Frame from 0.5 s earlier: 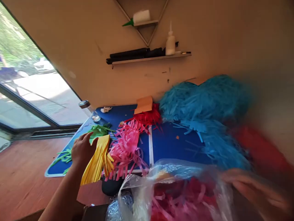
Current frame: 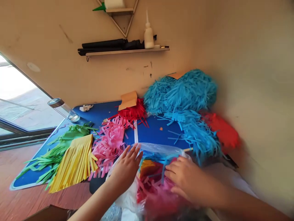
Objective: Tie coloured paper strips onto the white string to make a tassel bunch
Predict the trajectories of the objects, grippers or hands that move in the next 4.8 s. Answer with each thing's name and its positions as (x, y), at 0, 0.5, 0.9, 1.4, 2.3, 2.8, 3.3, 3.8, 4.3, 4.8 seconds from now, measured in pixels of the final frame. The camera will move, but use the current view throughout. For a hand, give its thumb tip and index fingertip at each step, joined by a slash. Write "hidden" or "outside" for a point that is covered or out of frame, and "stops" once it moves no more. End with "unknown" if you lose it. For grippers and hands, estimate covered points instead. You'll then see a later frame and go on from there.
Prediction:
clear plastic bag of paper strips: (154, 181) (155, 190) (155, 187) (163, 183) (155, 204) (155, 204) (153, 160) (155, 181) (155, 177) (154, 174)
flat stack of green cut paper: hidden (148, 220) (147, 212) (154, 212) (143, 150) (94, 109) (101, 110) stops
left hand: (137, 162)/(145, 152) outside (128, 220)/(134, 219) outside (128, 168)/(135, 160) (86, 105)/(92, 105) (111, 132)/(113, 132) (110, 195)/(113, 177) (133, 192)/(137, 190) (126, 181)/(133, 178)

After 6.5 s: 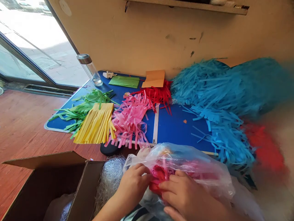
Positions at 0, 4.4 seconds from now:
left hand: (151, 180)/(154, 182) outside

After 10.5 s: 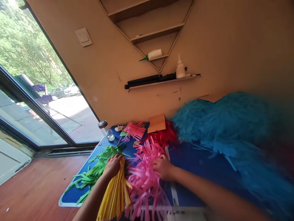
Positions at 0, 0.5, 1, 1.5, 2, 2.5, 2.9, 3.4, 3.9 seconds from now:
stack of yellow fringed paper: (115, 190) (106, 199) outside outside outside outside outside (240, 217) outside
left hand: (117, 164)/(124, 156) (99, 174)/(102, 174) outside (221, 209)/(228, 202) (219, 213)/(232, 212) (215, 210)/(224, 203) (230, 213)/(221, 186) (207, 187)/(206, 196) (218, 196)/(215, 204)
right hand: (155, 172)/(155, 173) (166, 172)/(162, 171) outside outside/(236, 216) outside outside (236, 211)/(233, 212) (230, 177)/(221, 174) (238, 191)/(231, 189)

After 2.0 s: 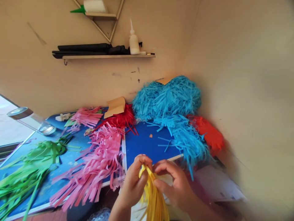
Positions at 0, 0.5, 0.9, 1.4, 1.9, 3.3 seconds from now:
stack of yellow fringed paper: (153, 195) (153, 196) (154, 190) (156, 169) (155, 174) hidden
left hand: (144, 172)/(151, 168) (143, 171)/(148, 164) (151, 169)/(149, 152) (139, 156)/(137, 164) (144, 161)/(143, 167) unknown
right hand: (154, 181)/(155, 176) (154, 178)/(151, 174) (156, 166)/(154, 167) (156, 144)/(152, 143) (158, 152)/(154, 152) (148, 142)/(145, 129)

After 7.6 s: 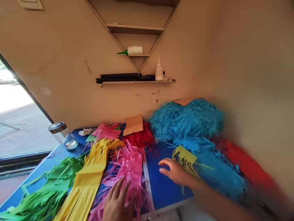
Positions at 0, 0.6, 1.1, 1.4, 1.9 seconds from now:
single yellow fringed paper sheet: (186, 158) (192, 162) (190, 164) (171, 181) (175, 189)
right hand: (159, 172)/(156, 167) (189, 156)/(187, 152) (179, 164)/(175, 162) (157, 197)/(162, 202) (168, 180)/(171, 187)

